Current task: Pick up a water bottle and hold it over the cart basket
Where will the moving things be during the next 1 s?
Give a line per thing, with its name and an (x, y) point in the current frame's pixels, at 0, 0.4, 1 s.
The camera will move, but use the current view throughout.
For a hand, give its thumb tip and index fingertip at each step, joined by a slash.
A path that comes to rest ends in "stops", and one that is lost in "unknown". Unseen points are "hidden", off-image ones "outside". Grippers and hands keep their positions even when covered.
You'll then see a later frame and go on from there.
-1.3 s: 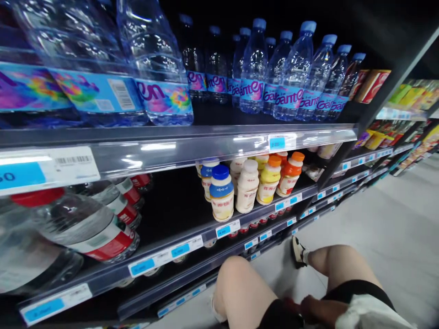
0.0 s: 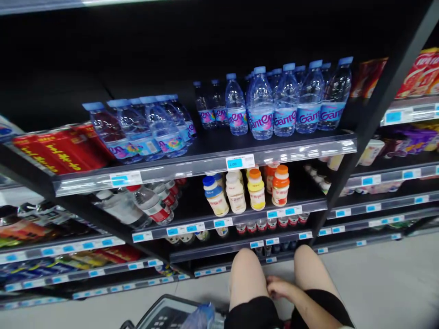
clear water bottle with blue cap and label: hidden (283, 285) (296, 264)
right hand: (261, 290)/(261, 290) (304, 281)/(286, 302) (307, 267)/(291, 284)

